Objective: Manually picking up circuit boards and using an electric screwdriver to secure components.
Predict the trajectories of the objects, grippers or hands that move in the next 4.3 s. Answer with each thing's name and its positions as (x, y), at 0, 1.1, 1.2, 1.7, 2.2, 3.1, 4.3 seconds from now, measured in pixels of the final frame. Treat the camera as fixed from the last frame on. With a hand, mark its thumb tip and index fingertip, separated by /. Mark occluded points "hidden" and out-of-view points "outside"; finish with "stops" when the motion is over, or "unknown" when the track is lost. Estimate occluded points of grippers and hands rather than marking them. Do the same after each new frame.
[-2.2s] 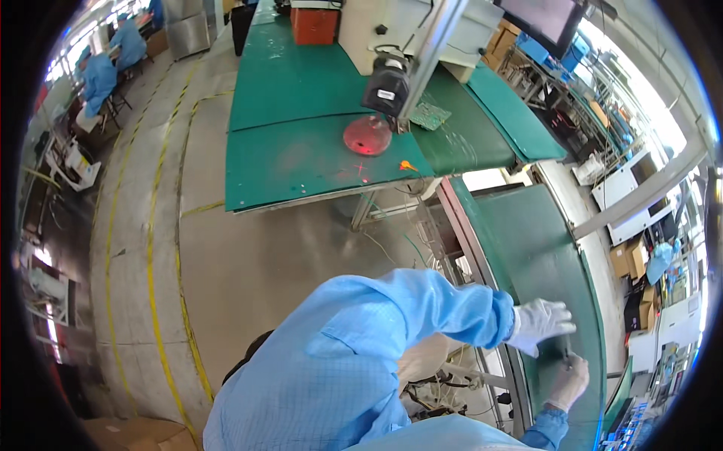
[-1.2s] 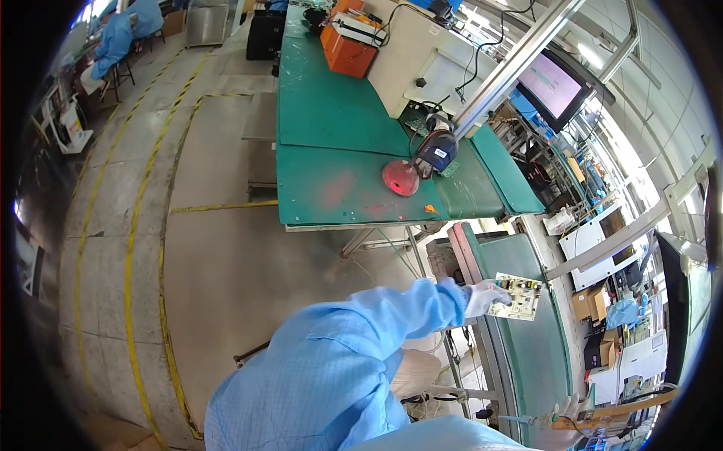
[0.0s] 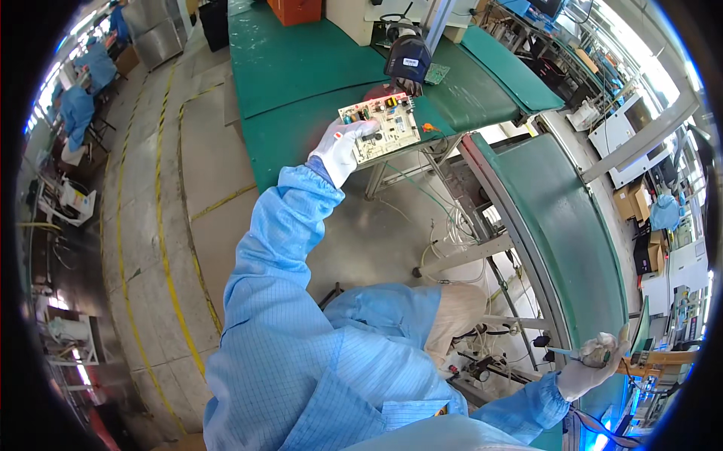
cream and green circuit board: (381, 126) (381, 103) (382, 107) (473, 208) (521, 272) (526, 318) (529, 313)
hanging tool with blue tip and green button: (596, 354) (597, 357) (596, 355) (597, 342) (599, 325) stops
left hand: (374, 123)/(380, 120) (365, 96)/(370, 91) (366, 100)/(373, 95) (465, 195)/(476, 196) (513, 268)/(522, 268) (521, 315)/(528, 308) (514, 324)/(529, 312)
right hand: (624, 351)/(625, 328) (626, 351)/(622, 330) (626, 350)/(621, 329) (627, 334)/(626, 311) (629, 317)/(625, 291) (629, 308)/(621, 284) (624, 311)/(616, 291)

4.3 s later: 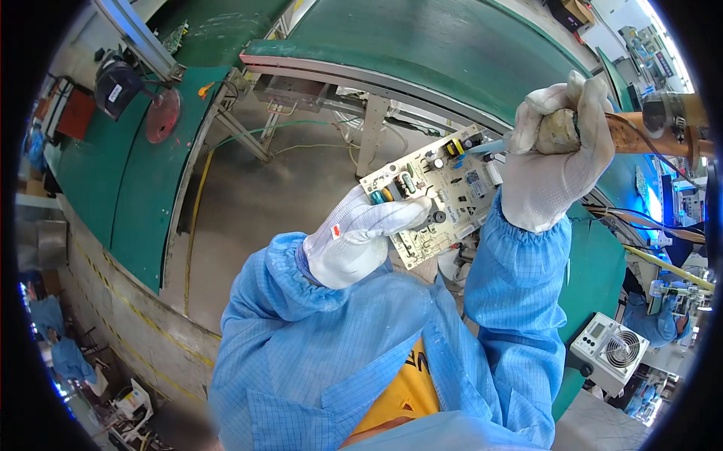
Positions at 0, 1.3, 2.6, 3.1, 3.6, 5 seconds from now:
cream and green circuit board: (435, 195) (429, 194) (424, 187) (340, 90) (222, 10) (207, 23)
hanging tool with blue tip and green button: (561, 132) (564, 137) (567, 139) (611, 160) (612, 221) (612, 221)
left hand: (420, 229)/(437, 190) (404, 200)/(426, 180) (398, 187)/(420, 172) (330, 100)/(351, 83) (232, 14)/(223, 11) (475, 104)/(474, 68)
right hand: (598, 102)/(560, 75) (625, 128)/(576, 90) (633, 141)/(579, 99) (636, 158)/(607, 128) (547, 115)/(547, 126) (574, 127)/(572, 133)

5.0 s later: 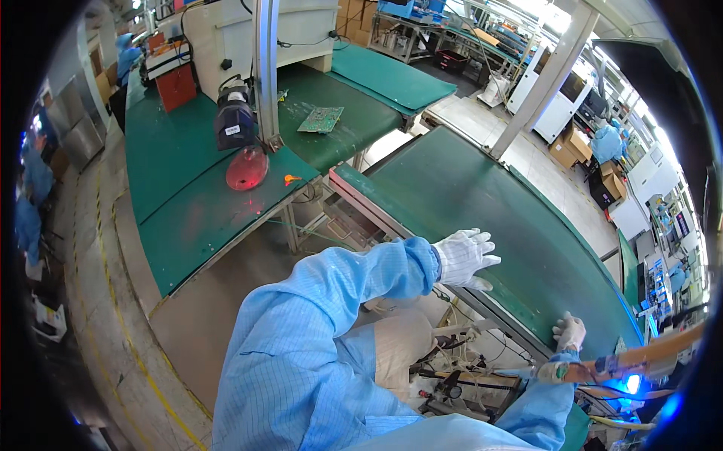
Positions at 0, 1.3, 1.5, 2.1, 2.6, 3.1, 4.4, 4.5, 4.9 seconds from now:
cream and green circuit board: (620, 348) (620, 348) (620, 350) (599, 303) (530, 251) (452, 199) (242, 200) (243, 198) (241, 190)
hanging tool with blue tip and green button: (554, 372) (554, 372) (554, 372) (554, 372) (554, 372) (561, 356) (528, 355) stops
left hand: (487, 286)/(497, 256) (481, 298)/(488, 257) (479, 299)/(484, 258) (485, 295)/(498, 255) (517, 254)/(536, 235) (435, 188)/(440, 184) (234, 221)/(233, 205) (238, 218)/(239, 214) (236, 207)/(235, 203)
right hand: (567, 312)/(564, 317) (606, 343)/(617, 353) (608, 345)/(620, 353) (591, 309)/(607, 305) (523, 272)/(549, 250) (623, 364)/(606, 313) (595, 313)/(588, 288) (595, 312)/(588, 288) (597, 316)/(590, 294)

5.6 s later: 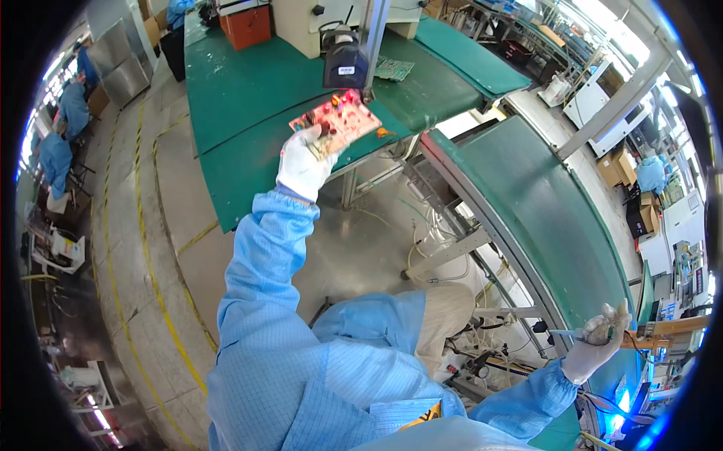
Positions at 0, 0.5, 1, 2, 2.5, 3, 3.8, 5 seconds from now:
cream and green circuit board: (337, 124) (461, 213) (511, 280) (516, 314) (508, 310) (512, 310) (514, 306) (504, 297)
hanging tool with blue tip and green button: (600, 333) (599, 313) (596, 312) (592, 303) (596, 305) (594, 301) (596, 310) (592, 317)
left hand: (314, 129)/(324, 121) (446, 213)/(461, 202) (497, 279)/(508, 270) (503, 315)/(508, 309) (487, 312)/(496, 308) (503, 306)/(512, 296) (505, 299)/(514, 292) (490, 283)/(497, 285)
right hand: (625, 321)/(622, 300) (626, 299)/(620, 276) (623, 297)/(615, 272) (621, 295)/(611, 272) (631, 304)/(612, 274) (627, 292)/(610, 272) (626, 307)/(612, 283) (625, 308)/(609, 291)

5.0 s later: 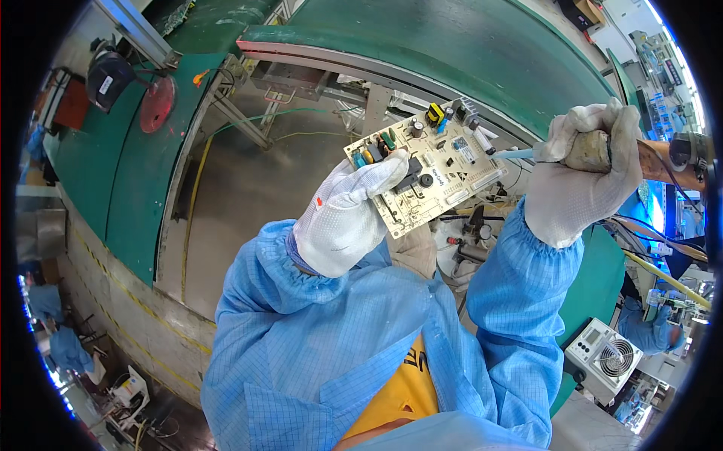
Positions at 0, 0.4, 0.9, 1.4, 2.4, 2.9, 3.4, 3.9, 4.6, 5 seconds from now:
cream and green circuit board: (426, 167) (429, 169) (294, 32) (217, 8) (188, 22) stops
hanging tool with blue tip and green button: (589, 151) (596, 150) (614, 171) (634, 239) (634, 239) (634, 239) (634, 239) (634, 239) (634, 239) (601, 227)
left hand: (392, 159)/(410, 152) (390, 162)/(408, 156) (289, 44)/(296, 30) (217, 17)/(214, 5) (308, 158)/(320, 155) (312, 179)/(312, 178) (292, 172)/(300, 170) (282, 167)/(289, 159) (496, 222)/(539, 140) (535, 225)/(556, 205)
right hand: (639, 127)/(599, 99) (656, 143)/(606, 98) (667, 184)/(636, 133) (601, 144)/(587, 143) (539, 171)/(574, 159) (540, 172)/(575, 170) (541, 167)/(561, 163) (521, 173)/(556, 156) (585, 148)/(586, 148) (597, 158)/(600, 162)

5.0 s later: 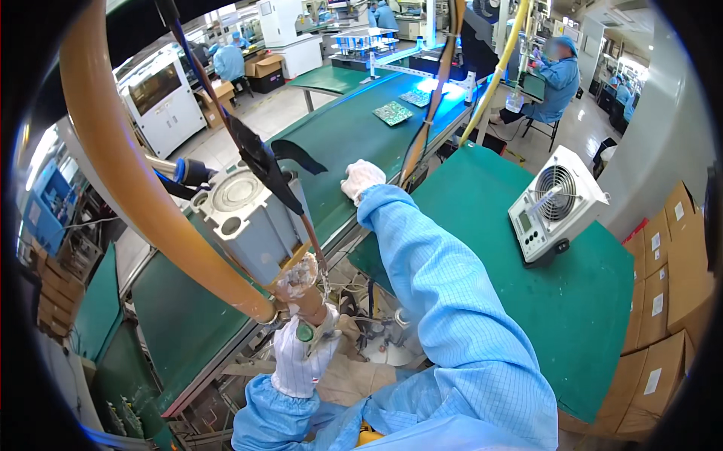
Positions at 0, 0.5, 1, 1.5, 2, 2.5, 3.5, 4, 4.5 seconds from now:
cream and green circuit board: (392, 113) (392, 113) (392, 113) (356, 132) (306, 183) (227, 281) outside outside outside
hanging tool with blue tip and green button: (313, 326) (192, 266) (186, 248) (189, 244) (259, 276) (326, 286) (323, 263) (287, 254) (289, 254)
left hand: (335, 339)/(322, 316) (221, 283)/(215, 268) (198, 271)/(190, 254) (210, 258)/(207, 244) (277, 287)/(265, 270) (260, 292)/(224, 259) outside/(193, 448) outside outside
right hand: (343, 182)/(350, 176) (357, 152)/(375, 138) (365, 131)/(380, 116) (339, 144)/(345, 145) (315, 162)/(319, 158) (252, 264)/(234, 228) (284, 278)/(264, 255) (246, 261)/(234, 235) (250, 262)/(236, 240)

